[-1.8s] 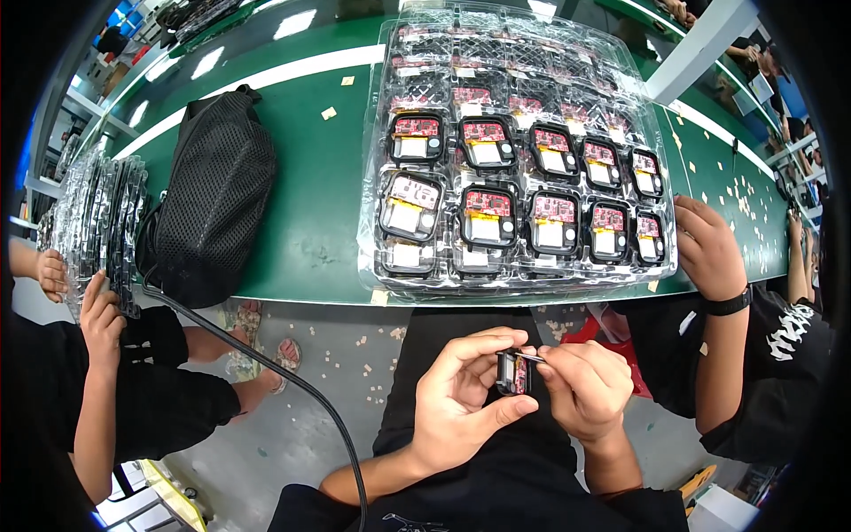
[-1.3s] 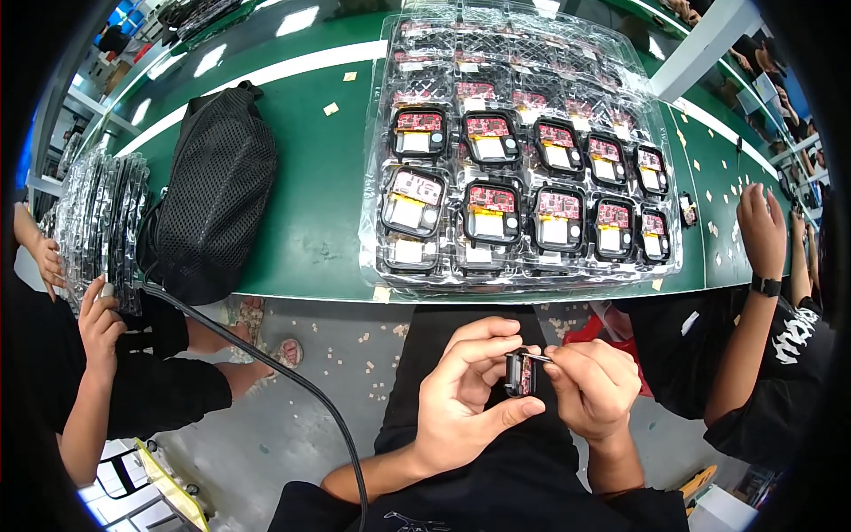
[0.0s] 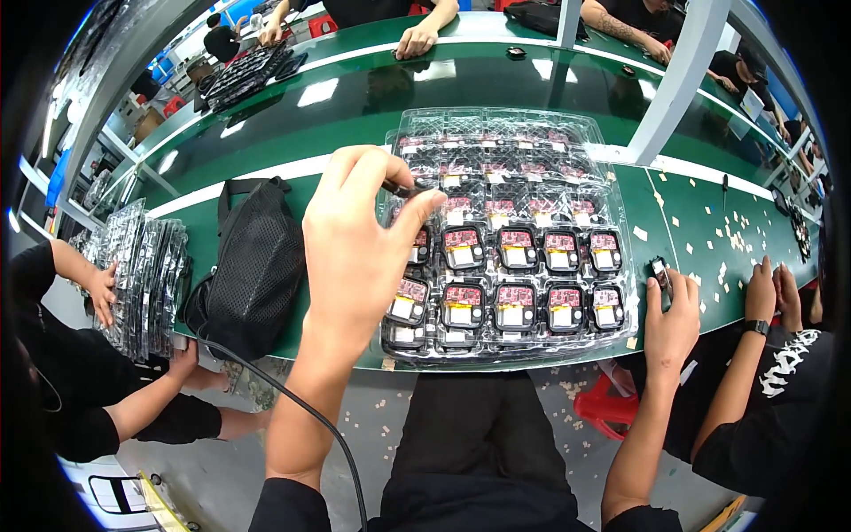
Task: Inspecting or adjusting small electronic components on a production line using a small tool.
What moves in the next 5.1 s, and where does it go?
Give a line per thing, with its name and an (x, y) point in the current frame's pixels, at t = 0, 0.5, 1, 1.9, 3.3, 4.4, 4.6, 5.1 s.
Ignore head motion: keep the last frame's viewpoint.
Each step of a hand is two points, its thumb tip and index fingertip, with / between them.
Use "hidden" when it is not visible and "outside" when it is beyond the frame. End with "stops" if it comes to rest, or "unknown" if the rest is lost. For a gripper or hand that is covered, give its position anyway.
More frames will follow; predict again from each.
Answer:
black smartwatch casing with red circuit board: (658, 273) (660, 273) (658, 274) (544, 412) (528, 410) (494, 430) (467, 307) (445, 208)
metal tweezers: hidden hidden hidden (599, 445) (553, 399) (654, 295) (667, 278) (637, 284)
left hand: (429, 203)/(399, 188) (436, 206)/(415, 188) (430, 223)/(415, 203) (550, 463)/(542, 369) (534, 454)/(532, 376) (508, 475)/(500, 399) (505, 355)/(476, 267) (479, 211)/(461, 194)
right hand: (657, 282)/(670, 272) (660, 285)/(671, 275) (655, 285)/(669, 276) (528, 453)/(588, 396) (546, 408)/(558, 391) (628, 356)/(642, 345) (660, 286)/(664, 276) (632, 290)/(637, 278)

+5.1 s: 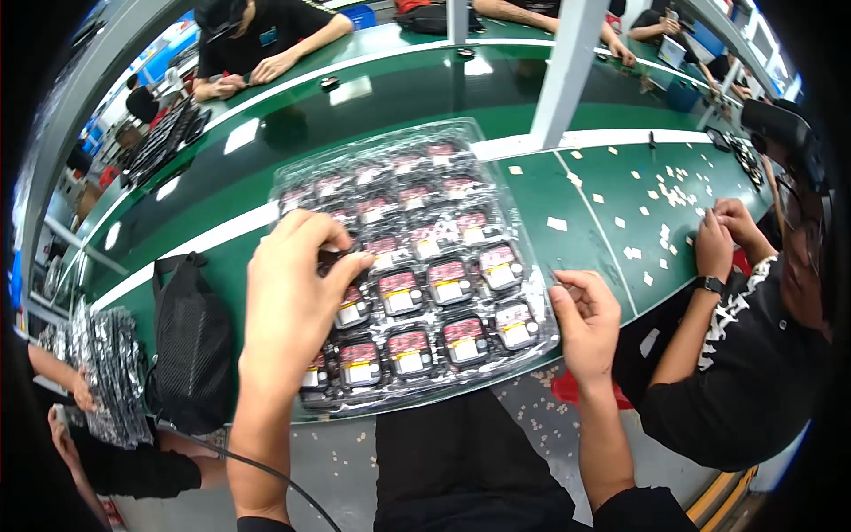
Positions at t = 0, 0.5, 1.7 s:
black smartwatch casing with red circuit board: (332, 261) (330, 257) (377, 220)
left hand: (356, 261)/(331, 251) (332, 273)/(326, 247) (258, 324)/(259, 309)

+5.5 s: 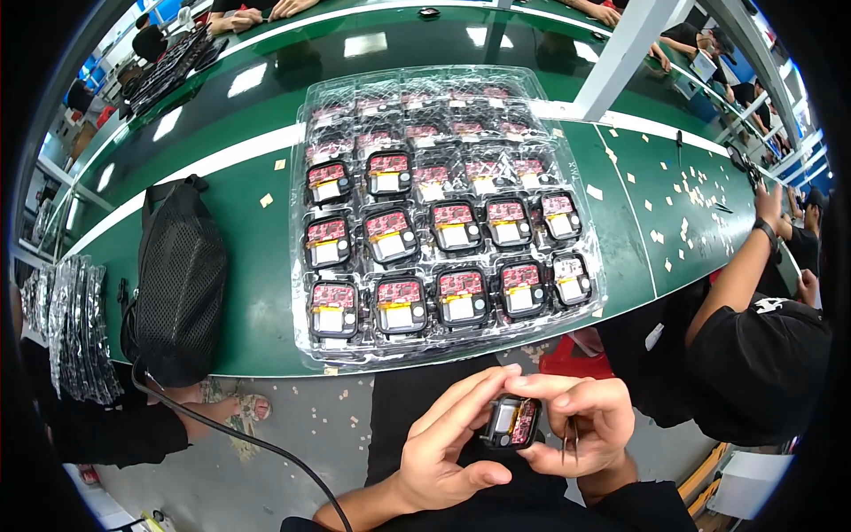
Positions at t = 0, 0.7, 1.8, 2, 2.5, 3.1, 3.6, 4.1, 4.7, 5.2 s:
black smartwatch casing with red circuit board: (512, 422) (457, 436) (478, 414) (478, 411) (480, 415) (482, 418) (479, 413) (433, 351) hidden hidden
metal tweezers: (570, 436) (488, 418) (514, 399) (514, 399) (504, 396) (505, 399) (499, 395) (634, 254) (608, 251) (599, 252)
left hand: (511, 480)/(491, 369) (485, 482)/(436, 414) (504, 438)/(477, 392) (504, 434)/(477, 388) (500, 454)/(467, 384) (501, 463)/(470, 383) (497, 449)/(467, 379) (478, 398)/(415, 317) (479, 190)/(445, 179) (459, 217)/(440, 180)
right hand: (514, 447)/(555, 402) (494, 428)/(491, 397) (497, 404)/(502, 383) (498, 402)/(503, 384) (511, 395)/(512, 388) (504, 404)/(511, 389) (508, 394)/(507, 385) (629, 266)/(631, 250) (605, 257)/(603, 246) (601, 254)/(598, 242)

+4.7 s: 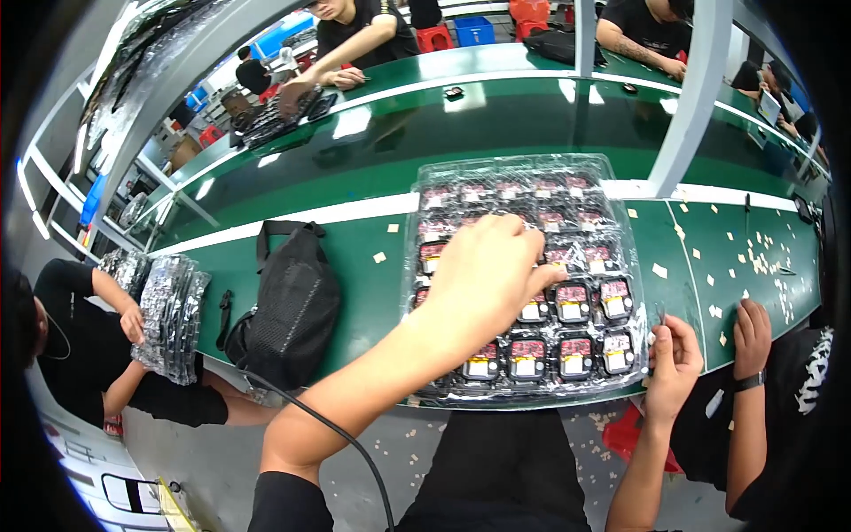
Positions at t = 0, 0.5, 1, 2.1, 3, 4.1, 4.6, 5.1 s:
metal tweezers: (664, 323) (655, 324) (646, 326) (639, 330) hidden hidden (637, 327) (642, 331)
left hand: (552, 270)/(526, 259) (534, 291)/(522, 259) (525, 296)/(518, 252) (593, 378)/(589, 291) outside outside outside unknown
right hand: (660, 329)/(661, 318) (657, 326)/(656, 315) (643, 331)/(645, 322) (638, 331)/(639, 320) (649, 330)/(648, 322) (645, 334)/(647, 325) (634, 332)/(637, 321) (638, 333)/(641, 324)

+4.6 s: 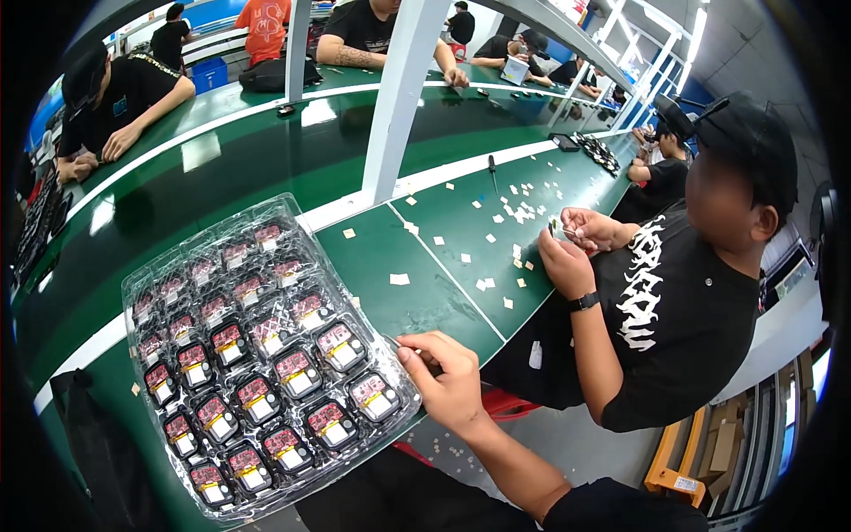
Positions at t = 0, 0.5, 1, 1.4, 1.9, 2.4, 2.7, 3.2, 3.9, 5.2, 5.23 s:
right hand: (403, 352)/(401, 341) (407, 351)/(407, 340) (404, 350)/(404, 339) (404, 352)/(404, 341) (406, 351)/(406, 340) (407, 351)/(407, 340) (409, 351)/(409, 340) (416, 349)/(412, 339) (424, 344)/(419, 337) (430, 343)/(426, 335) (429, 343)/(426, 335)

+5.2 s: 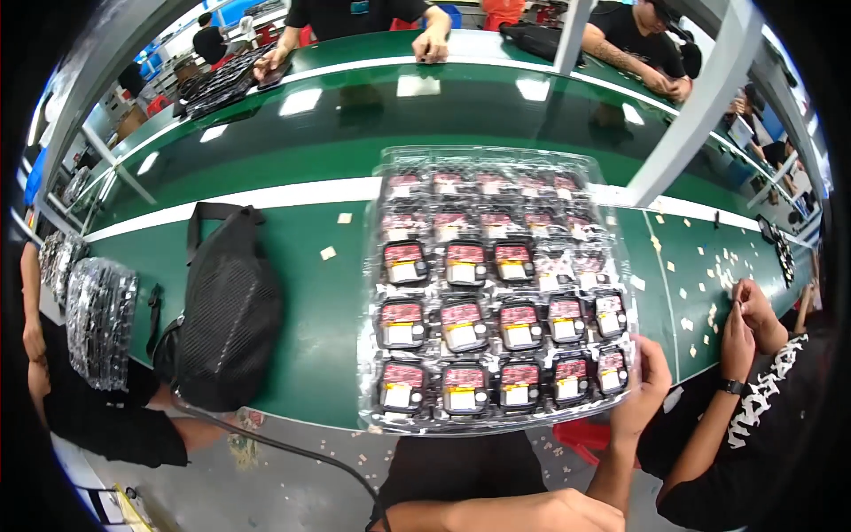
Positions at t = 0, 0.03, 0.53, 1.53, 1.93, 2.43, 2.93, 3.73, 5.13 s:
black smartwatch casing with red circuit board: hidden hidden hidden hidden hidden hidden (648, 323) (667, 409) (624, 452)
metal tweezers: hidden hidden (619, 346) (617, 346) (616, 346) (619, 348) (641, 357) (691, 421) (631, 446)
left hand: outside outside (599, 513)/(625, 483) (578, 489)/(606, 442) (578, 486)/(605, 441) (580, 488)/(605, 443) (582, 503)/(613, 457) (613, 498)/(624, 458) (606, 486)/(622, 421)

